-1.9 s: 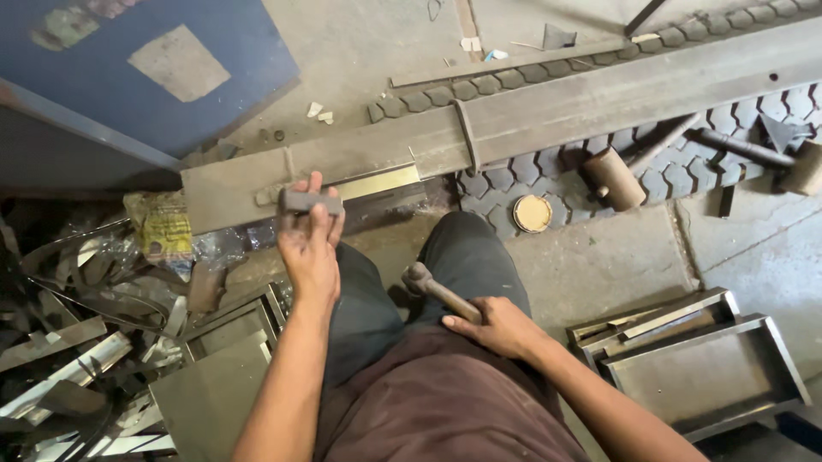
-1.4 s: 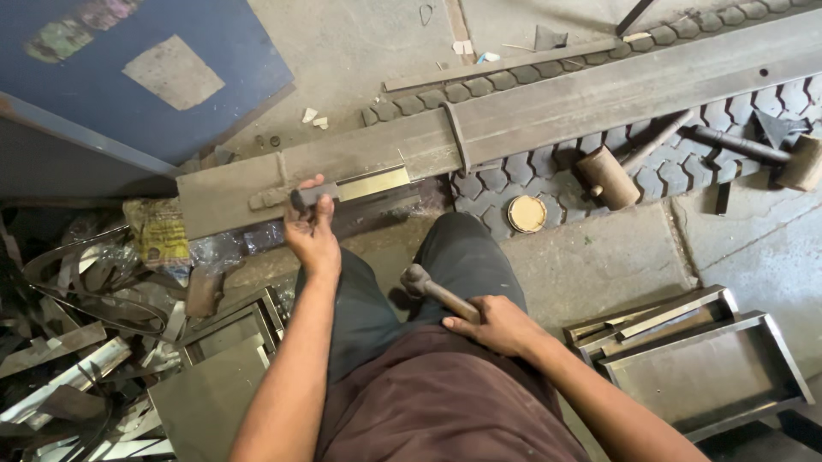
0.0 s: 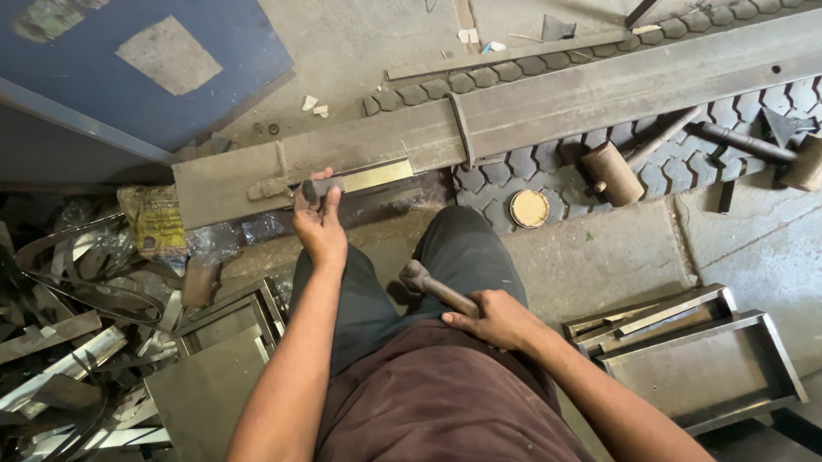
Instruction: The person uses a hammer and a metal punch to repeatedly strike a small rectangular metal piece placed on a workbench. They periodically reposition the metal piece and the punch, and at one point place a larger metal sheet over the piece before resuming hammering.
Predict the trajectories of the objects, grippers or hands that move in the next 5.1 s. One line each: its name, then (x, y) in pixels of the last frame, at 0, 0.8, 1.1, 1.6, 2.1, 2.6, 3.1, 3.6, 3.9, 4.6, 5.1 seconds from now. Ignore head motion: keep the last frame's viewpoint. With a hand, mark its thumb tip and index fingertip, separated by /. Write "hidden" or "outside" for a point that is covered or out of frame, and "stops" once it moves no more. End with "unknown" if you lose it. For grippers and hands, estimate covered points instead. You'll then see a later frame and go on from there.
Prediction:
ball-peen hammer: (448, 296) (415, 268) (301, 298) (427, 299) (428, 299) (430, 295) (428, 292) (429, 290) (379, 255) (418, 280) (430, 291)
right hand: (443, 319)/(463, 312) (416, 291)/(436, 290) (344, 330)/(348, 294) (434, 316)/(451, 321) (434, 313)/(446, 312) (434, 309)/(447, 310) (432, 304)/(444, 301) (433, 302)/(444, 302) (386, 282)/(403, 280) (435, 301)/(440, 315) (446, 307)/(458, 325)

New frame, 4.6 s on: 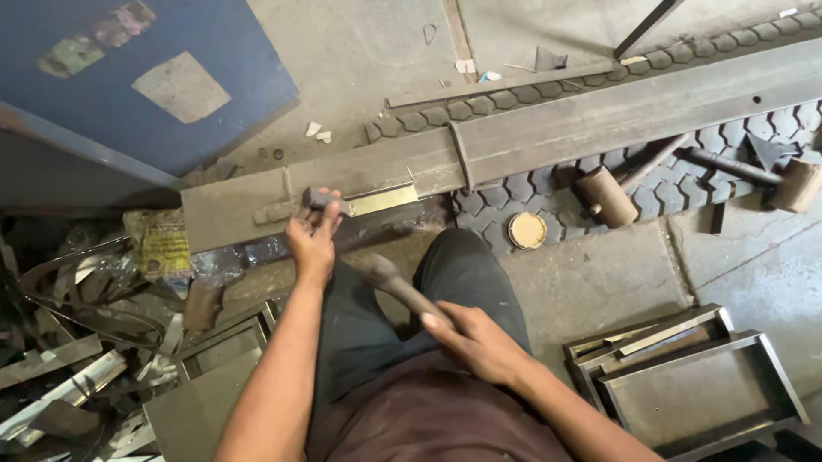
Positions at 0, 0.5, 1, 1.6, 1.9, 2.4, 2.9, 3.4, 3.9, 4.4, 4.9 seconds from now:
ball-peen hammer: (414, 299) (425, 311) (430, 312) (430, 313) (431, 311) (429, 312) (430, 311) (397, 230) (426, 194) (428, 239) (428, 298)
short steel punch: (324, 201) (313, 212) (328, 196) (332, 196) (332, 197) (334, 199) (337, 198) (349, 205) (348, 200) (349, 193) (341, 190)
left hand: (334, 207)/(325, 194) (336, 201)/(325, 193) (351, 200)/(339, 191) (352, 202)/(342, 193) (352, 203)/(342, 193) (354, 205)/(344, 194) (358, 207)/(347, 195) (367, 210)/(355, 194) (365, 206)/(350, 193) (367, 198)/(350, 185) (359, 198)/(351, 186)
right hand: (430, 319)/(434, 334) (441, 327)/(453, 345) (436, 328)/(453, 344) (435, 327)/(453, 343) (434, 327)/(453, 342) (433, 328)/(452, 343) (438, 329)/(456, 345) (426, 286)/(404, 280) (445, 208)/(431, 235) (435, 253)/(436, 270) (437, 308)/(446, 330)

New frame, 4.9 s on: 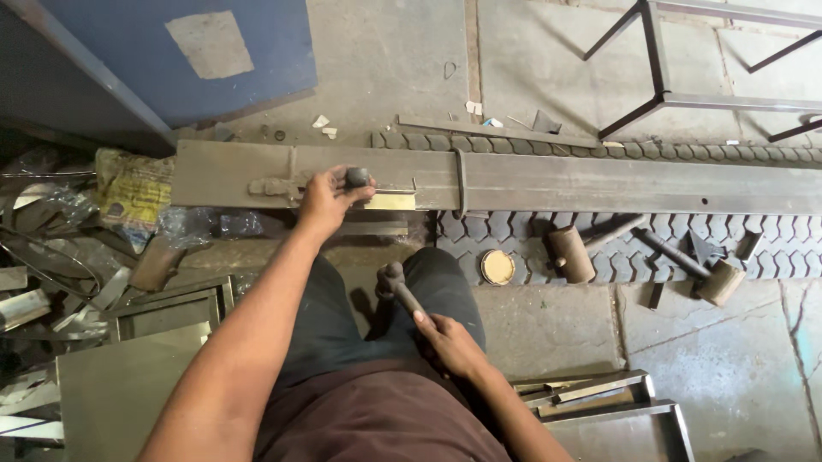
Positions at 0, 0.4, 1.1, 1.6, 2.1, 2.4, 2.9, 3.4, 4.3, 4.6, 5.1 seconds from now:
ball-peen hammer: (411, 303) (413, 303) (412, 302) (415, 294) (412, 230) (436, 293) (412, 311) (413, 310) (415, 307) (416, 306) (414, 296)
short steel punch: (357, 180) (355, 181) (360, 183) (362, 186) (363, 191) (357, 179) (348, 182) (353, 194) (352, 194) (354, 196) (364, 209)
left hand: (372, 192)/(366, 179) (371, 191)/(366, 179) (372, 196)/(365, 182) (377, 200)/(367, 180) (378, 202)/(370, 180) (372, 187)/(366, 174) (361, 190)/(349, 168) (368, 204)/(360, 185) (368, 205)/(360, 185) (371, 204)/(364, 185) (379, 213)/(378, 199)
right hand: (419, 313)/(420, 338) (418, 312)/(421, 335) (418, 312)/(419, 337) (419, 300)/(421, 311) (411, 236)/(408, 244) (445, 306)/(434, 321) (417, 323)/(425, 348) (418, 321)/(421, 341) (419, 319)/(421, 331) (421, 316)/(419, 332) (435, 321)/(422, 292)

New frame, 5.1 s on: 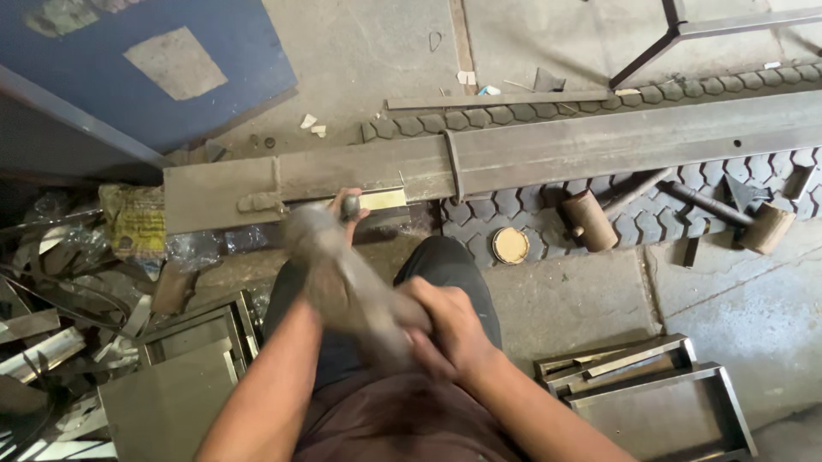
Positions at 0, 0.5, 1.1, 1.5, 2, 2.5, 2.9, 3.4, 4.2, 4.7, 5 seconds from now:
ball-peen hammer: (383, 305) (410, 328) (408, 314) (410, 311) (431, 256) (402, 197) (556, 265) (560, 350) (509, 351) hidden hidden
short steel punch: (351, 207) (334, 182) (337, 184) (338, 184) (356, 174) (360, 177) (348, 184) (334, 191) (254, 280) (260, 280) (239, 269)
shiny rectangular metal piece: (360, 200) (360, 200) (360, 200) (360, 200) (360, 200) (360, 200) (360, 200) (360, 200) (360, 200) (339, 212) (347, 211)
left hand: (366, 208)/(363, 194) (345, 190)/(336, 176) (351, 193)/(342, 179) (353, 193)/(343, 178) (370, 180)/(346, 167) (379, 191)/(357, 179) (362, 192)/(354, 181) (343, 188)/(338, 178) (268, 282)/(251, 279) (271, 276)/(260, 272) (247, 258)/(236, 254)
right hand: (403, 332)/(396, 297) (415, 343)/(433, 350) (416, 327)/(426, 333) (416, 324)/(427, 331) (440, 264)/(436, 283) (416, 213)/(416, 220) (548, 305)/(535, 287) (529, 335)/(528, 352) (454, 258)/(474, 224) (380, 213)/(373, 193) (383, 220)/(377, 196)

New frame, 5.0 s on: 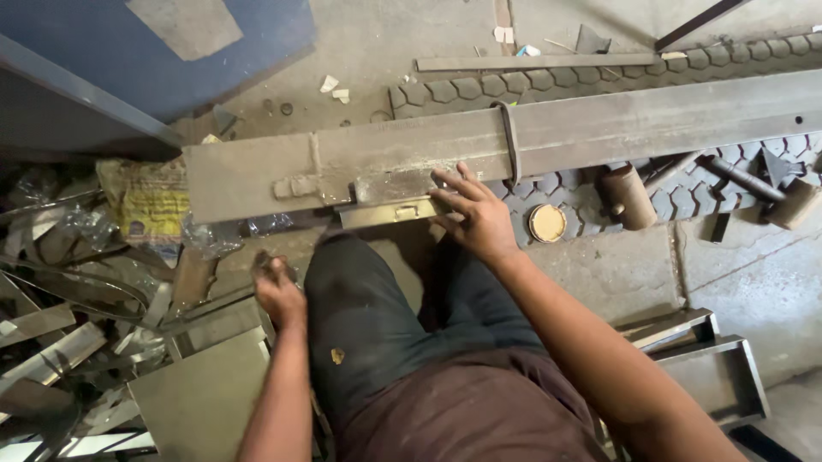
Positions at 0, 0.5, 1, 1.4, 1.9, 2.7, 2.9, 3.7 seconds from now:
ball-peen hammer: hidden hidden hidden hidden hidden (520, 274) (461, 250) (560, 361)
short steel punch: (267, 266) (350, 201) (383, 197) (396, 188) (403, 194) (407, 200) (397, 201) (348, 207)
shiny rectangular metal piece: (401, 212) (406, 215) (409, 203) (415, 207) (433, 219) stops
left hand: (275, 255)/(262, 248) (364, 188)/(354, 179) (402, 206)/(399, 191) (413, 197)/(408, 184) (421, 200)/(417, 190) (418, 207)/(418, 194) (407, 212)/(406, 188) (363, 215)/(358, 203)
right hand: (437, 219)/(432, 194) (440, 218)/(430, 189) (436, 208)/(431, 182) (434, 214)/(429, 183) (499, 242)/(513, 210) (550, 322)/(535, 324) (484, 293)/(485, 295) (553, 350)/(555, 353)

